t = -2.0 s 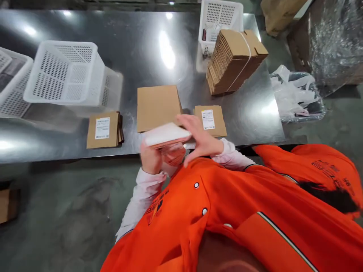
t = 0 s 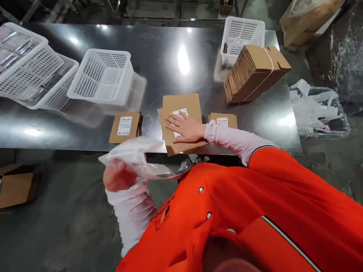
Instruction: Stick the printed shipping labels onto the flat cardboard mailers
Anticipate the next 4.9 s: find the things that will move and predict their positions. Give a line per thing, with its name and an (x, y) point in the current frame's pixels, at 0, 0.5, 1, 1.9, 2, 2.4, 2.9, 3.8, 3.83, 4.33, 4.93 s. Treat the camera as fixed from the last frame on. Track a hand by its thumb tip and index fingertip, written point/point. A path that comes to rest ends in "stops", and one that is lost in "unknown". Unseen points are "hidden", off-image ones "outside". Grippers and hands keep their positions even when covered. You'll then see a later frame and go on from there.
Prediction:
strip of printed shipping labels: hidden (168, 115) (190, 139) (192, 148) (193, 148) (184, 136) (170, 151) (159, 106) (158, 105) (150, 134) (159, 137)
flat brown cardboard mailer: (180, 127) (181, 102) (226, 126) (226, 126) (226, 126) (226, 126) (226, 126) (226, 126) (226, 126) hidden hidden
flat brown cardboard mailer: hidden hidden (181, 111) (181, 111) (181, 111) (181, 111) (181, 111) (186, 124) (187, 123) (237, 115) (230, 120)
right hand: (172, 137)/(164, 125) (202, 116)/(206, 105) (217, 159)/(204, 141) (191, 141)/(190, 141) (190, 141)/(190, 140) (180, 97)/(183, 98) (170, 119)/(169, 104) (197, 130)/(201, 122) (198, 130)/(201, 123) (250, 116)/(248, 119) (239, 123)/(240, 124)

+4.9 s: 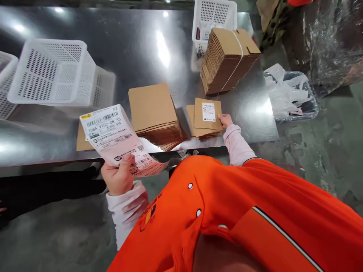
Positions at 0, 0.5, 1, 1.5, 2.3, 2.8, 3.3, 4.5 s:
strip of printed shipping labels: (116, 141) (101, 134) (114, 125) (177, 144) (170, 129) (139, 136) (109, 126) (160, 130)
flat brown cardboard mailer: (208, 113) (163, 97) (187, 110) (208, 121) (208, 121) (208, 121) (208, 121) hidden
flat brown cardboard mailer: hidden (162, 127) (156, 108) (156, 108) (156, 108) (156, 108) hidden (200, 124)
left hand: (132, 154)/(126, 154) (120, 141)/(117, 140) (126, 137)/(121, 130) (174, 140)/(169, 136) (180, 138)/(179, 136) (151, 141)/(153, 143) (126, 130)/(118, 127) (169, 139)/(167, 133)
right hand: (217, 115)/(218, 116) (179, 94)/(184, 96) unknown

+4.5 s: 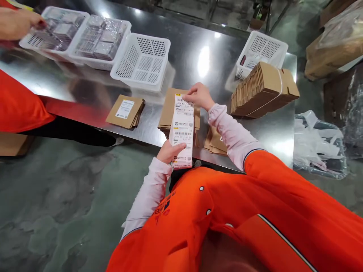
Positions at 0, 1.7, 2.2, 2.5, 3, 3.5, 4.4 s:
strip of printed shipping labels: (183, 132) (217, 140) (223, 148) (211, 139) (30, 211) (98, 151) (188, 144)
stack of labeled cardboard mailers: hidden hidden (241, 151) (256, 152) (112, 114) (121, 107) (121, 107)
left hand: (188, 144)/(187, 137) (218, 127)/(221, 131) (227, 136)/(228, 139) (207, 140)/(207, 141) (27, 212)/(53, 204) (105, 161)/(112, 158) (194, 148)/(191, 142)

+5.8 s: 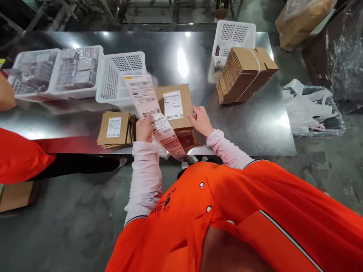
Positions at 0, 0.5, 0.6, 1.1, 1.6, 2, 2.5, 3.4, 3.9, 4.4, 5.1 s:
strip of printed shipping labels: (153, 115) (183, 135) (189, 140) (185, 139) (175, 133) (143, 140) (163, 124) (186, 132) (187, 143) (182, 129) (170, 124)
flat brown cardboard mailer: (175, 106) (216, 122) (216, 122) (216, 122) (216, 122) (216, 122) (216, 122) hidden hidden hidden hidden
flat brown cardboard mailer: hidden (173, 113) (173, 113) (173, 113) (173, 113) (173, 113) (173, 120) (217, 122) stops
flat brown cardboard mailer: hidden hidden hidden hidden hidden hidden hidden (171, 110) (171, 110) (171, 110) (179, 118)
right hand: (188, 114)/(189, 110) (202, 137)/(204, 123) (189, 143)/(186, 133) (182, 129)/(183, 130) (172, 100)/(177, 95) (165, 129)/(162, 117) (181, 135)/(181, 126) (190, 142)/(187, 130) (182, 132)/(183, 132) (162, 98)/(166, 94) (183, 118)/(189, 113)

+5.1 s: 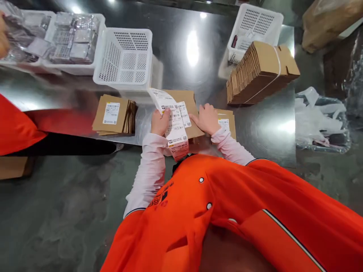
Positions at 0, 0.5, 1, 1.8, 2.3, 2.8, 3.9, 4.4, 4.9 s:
strip of printed shipping labels: (172, 121) (153, 110) (187, 142) (175, 133) (171, 123) (158, 124) (175, 132) (154, 134) hidden
flat brown cardboard mailer: (183, 114) (224, 124) (224, 125) (224, 125) (224, 125) (224, 125) hidden hidden hidden
flat brown cardboard mailer: hidden (178, 110) (178, 110) (178, 110) (176, 108) (228, 102) (230, 122) stops
left hand: (172, 106)/(171, 109) (163, 139)/(160, 129) (181, 137)/(179, 137) (176, 157)/(178, 153) (159, 109)/(160, 114) (154, 121)/(155, 113) (178, 149)/(180, 143) (155, 147)/(159, 145) unknown
right hand: (186, 116)/(193, 111) (226, 121)/(237, 118) (181, 135)/(183, 133) (173, 95)/(181, 83) (177, 121)/(181, 109) (233, 114)/(238, 108) (176, 97)/(179, 97) (167, 118)/(169, 103) (188, 118)/(196, 111)

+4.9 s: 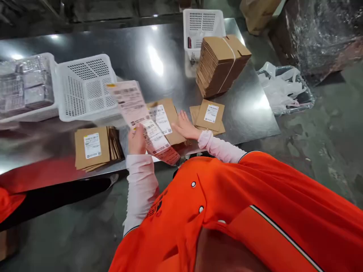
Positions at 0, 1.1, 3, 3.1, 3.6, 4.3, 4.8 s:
strip of printed shipping labels: hidden (174, 147) (174, 139) (177, 138) (171, 146) (153, 165) hidden
flat brown cardboard mailer: (164, 122) (205, 120) hidden hidden hidden hidden hidden
right hand: (171, 122)/(177, 114) (170, 141)/(170, 142) (178, 150)/(172, 127) (170, 143)/(167, 135) (164, 139)/(165, 140) (149, 129)/(147, 114) (166, 125)/(176, 113)

